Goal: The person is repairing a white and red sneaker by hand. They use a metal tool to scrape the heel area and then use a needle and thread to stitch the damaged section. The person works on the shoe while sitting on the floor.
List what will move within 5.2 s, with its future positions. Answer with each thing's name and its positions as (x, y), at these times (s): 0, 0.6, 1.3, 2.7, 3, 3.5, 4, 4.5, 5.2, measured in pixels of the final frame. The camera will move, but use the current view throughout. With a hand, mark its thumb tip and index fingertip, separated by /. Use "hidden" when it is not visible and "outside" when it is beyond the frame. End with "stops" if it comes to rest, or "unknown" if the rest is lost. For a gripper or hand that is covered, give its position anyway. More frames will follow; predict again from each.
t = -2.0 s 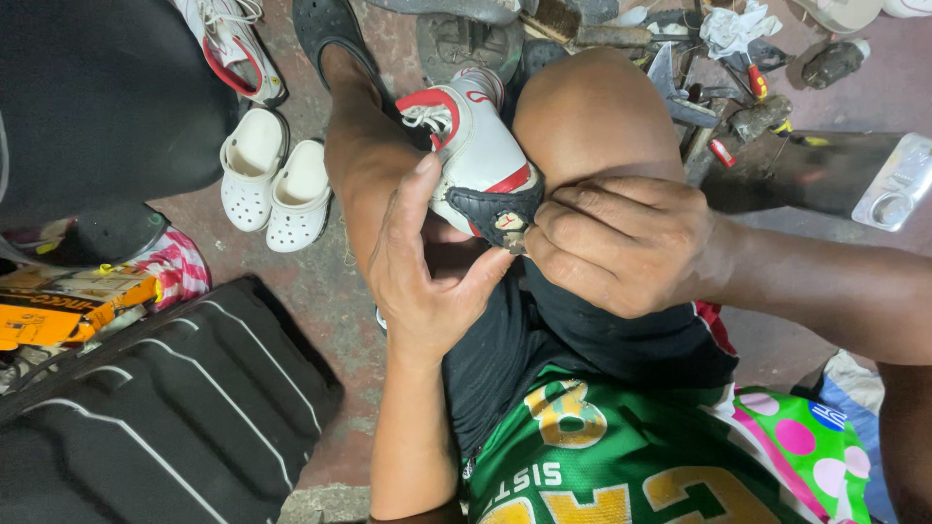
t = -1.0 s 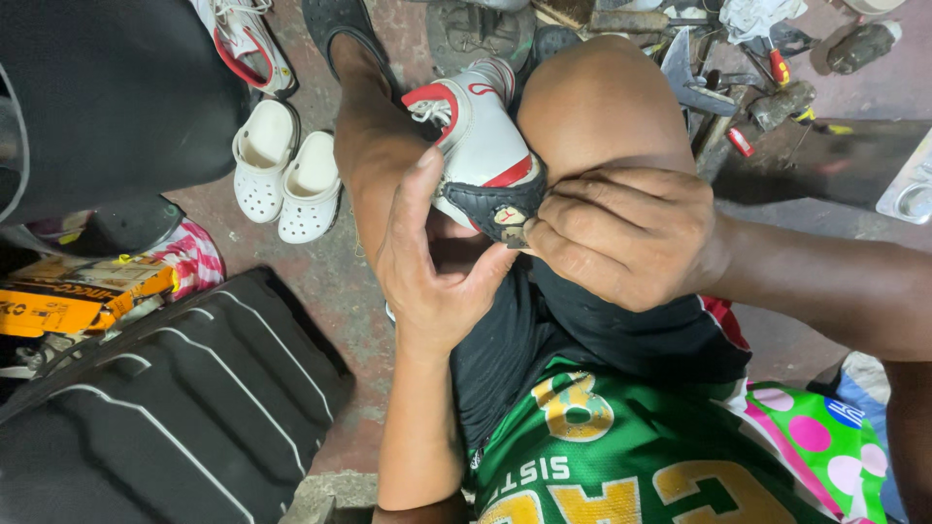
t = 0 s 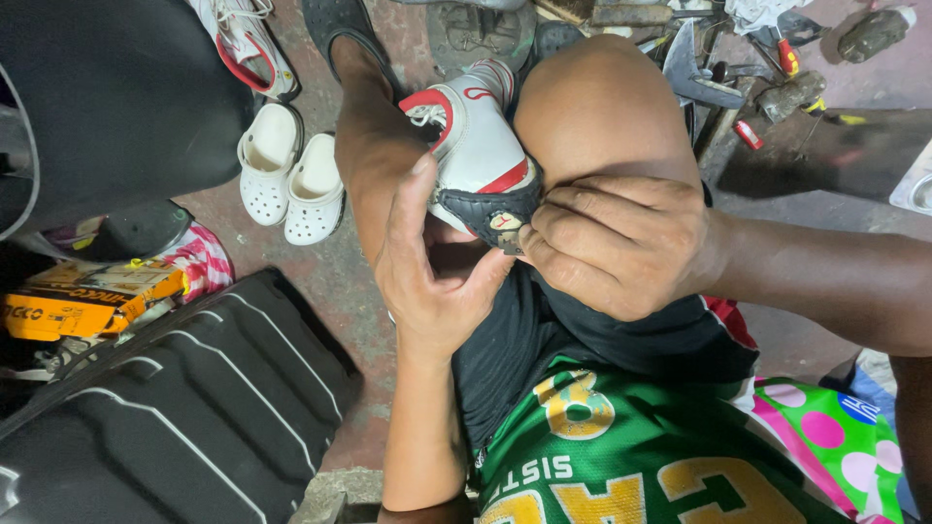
right hand: (536, 246)/(532, 230) (545, 242)/(540, 226) (553, 239)/(546, 223) (535, 229)/(545, 216) (539, 234)/(540, 218) (546, 243)/(546, 239) (538, 248)/(537, 229) (541, 247)/(533, 225) (548, 233)/(543, 226)

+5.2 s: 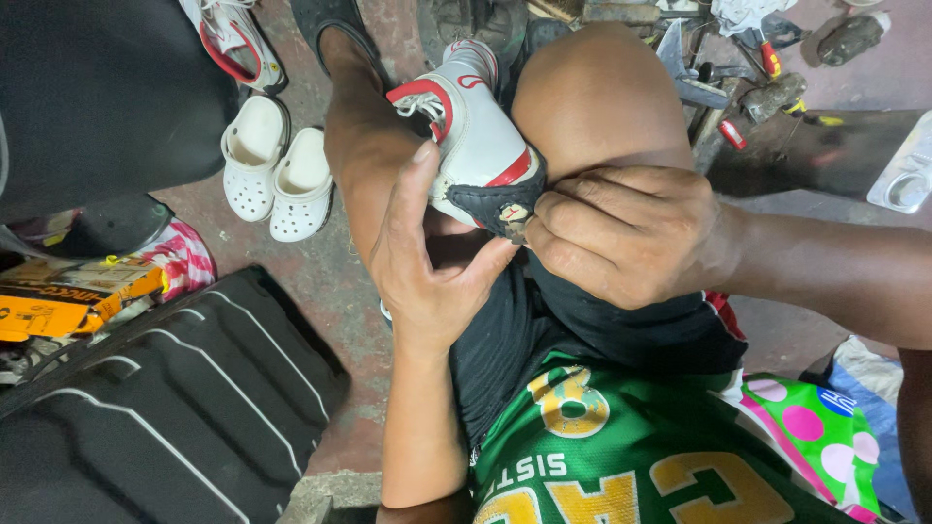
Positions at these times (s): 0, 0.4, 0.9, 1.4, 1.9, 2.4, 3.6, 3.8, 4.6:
left hand: (514, 232)/(421, 154) (516, 233)/(419, 150) (511, 234)/(421, 153) (516, 227)/(412, 143) (510, 233)/(408, 144) (507, 236)/(403, 144) (515, 228)/(418, 153) stops

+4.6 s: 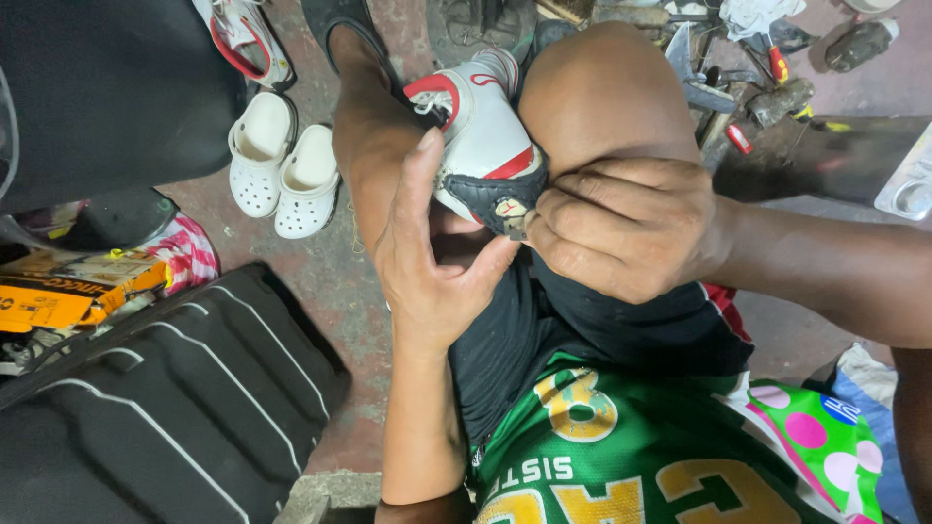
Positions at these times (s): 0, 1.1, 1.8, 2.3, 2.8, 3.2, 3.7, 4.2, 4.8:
white and red sneaker with black heel: (484, 144) (483, 139) (481, 137) (474, 136) (471, 137) (472, 176) (435, 218) (423, 228) (406, 246)
small metal razor blade: (517, 229) (521, 223) (517, 224) (516, 208) (511, 198) (515, 118) (419, 145) (406, 161) (387, 189)
left hand: (520, 225)/(426, 140) (516, 222)/(425, 136) (518, 220)/(420, 136) (518, 218)/(411, 136) (520, 212)/(407, 140) (524, 253)/(389, 173) (471, 298)/(386, 261) (457, 287)/(447, 277) (412, 314)/(405, 307)
right hand: (545, 223)/(538, 217) (546, 220)/(541, 212) (538, 219)/(546, 219) (528, 209)/(542, 199) (526, 201)/(540, 197) (534, 126)/(532, 121) (429, 155)/(431, 160) (412, 169)/(419, 165) (393, 194)/(405, 194)

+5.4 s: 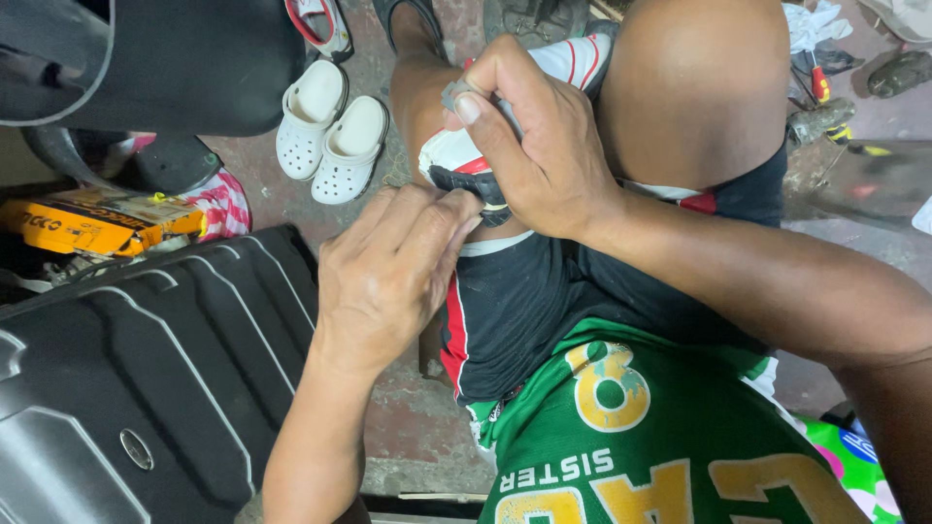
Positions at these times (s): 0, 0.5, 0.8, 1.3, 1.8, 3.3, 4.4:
white and red sneaker with black heel: (466, 156) (463, 161) (461, 161) (461, 166) (466, 168) (494, 150) (525, 123)
small metal razor blade: (456, 96) (451, 111) (444, 111) (440, 115) (443, 114) (496, 60) (647, 98)
left hand: (473, 220)/(461, 201) (473, 221)/(455, 220) (469, 221)/(455, 217) (464, 230)/(457, 220) (466, 226)/(456, 215) (522, 233)/(411, 157) (536, 181)/(453, 38)
right hand: (470, 100)/(482, 109) (459, 115)/(474, 115) (453, 118)/(472, 119) (453, 124)/(471, 121) (454, 124)/(473, 118) (506, 65)/(503, 75) (667, 112)/(661, 129)

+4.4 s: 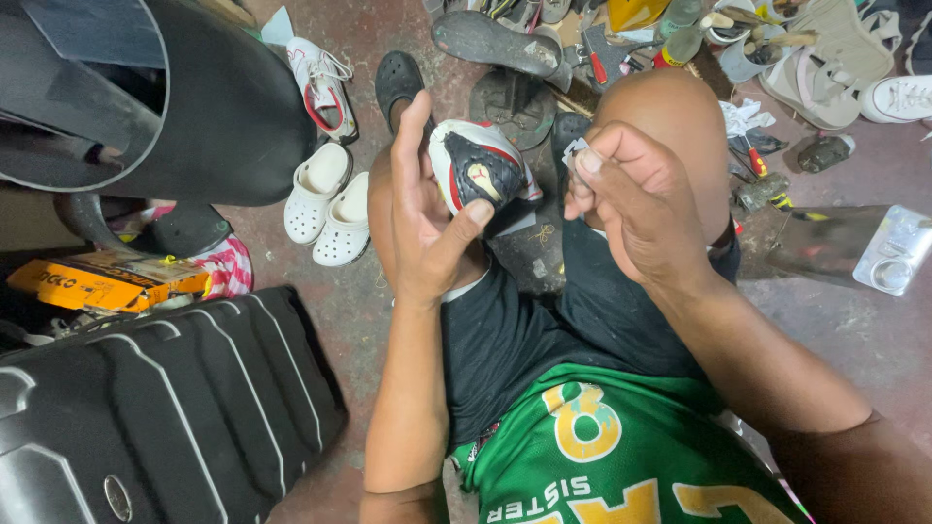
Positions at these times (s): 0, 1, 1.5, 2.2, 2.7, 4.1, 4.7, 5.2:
white and red sneaker with black heel: (481, 169) (500, 213) (495, 195) (490, 186) (503, 192) (520, 187) (515, 179) (502, 178)
small metal razor blade: (575, 151) (552, 190) (532, 203) (533, 200) (547, 225) (554, 219) (548, 212) (549, 210)
left hand: (489, 210)/(425, 108) (434, 171)/(459, 129) (452, 174)/(459, 136) (461, 188)/(454, 143) (468, 204)/(465, 156) (487, 194)/(489, 146) (477, 186)/(478, 146) (463, 181)/(462, 139)
right hand: (591, 161)/(589, 175) (557, 202)/(563, 212) (538, 208)/(552, 208) (534, 206)/(549, 202) (545, 224)/(569, 218) (552, 218)/(579, 215) (550, 214)/(575, 214) (550, 209)/(573, 206)

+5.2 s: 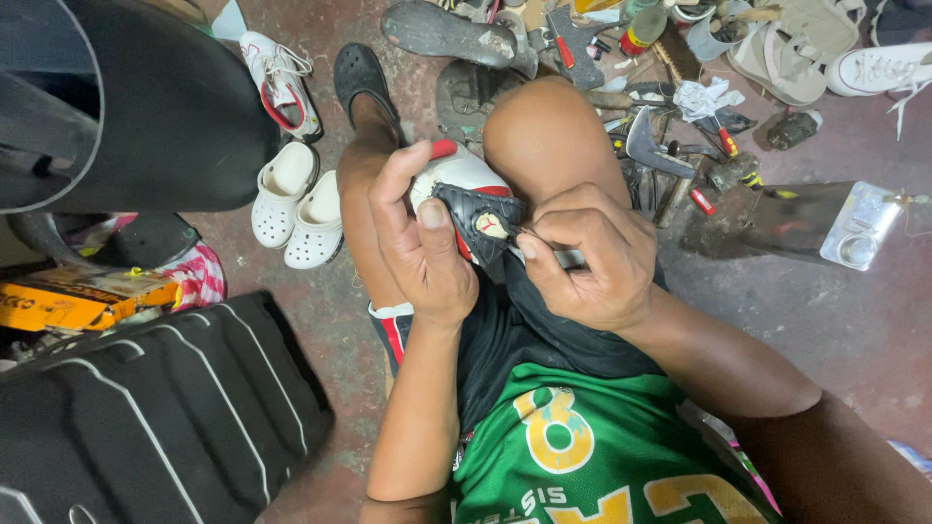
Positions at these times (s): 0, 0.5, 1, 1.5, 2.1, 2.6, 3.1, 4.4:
left hand: (427, 206)/(424, 157) (427, 206)/(422, 157) (429, 204)/(424, 156) (432, 205)/(427, 157) (439, 201)/(429, 156) (443, 202)/(436, 151) (433, 195)/(427, 151) (435, 188)/(426, 144)

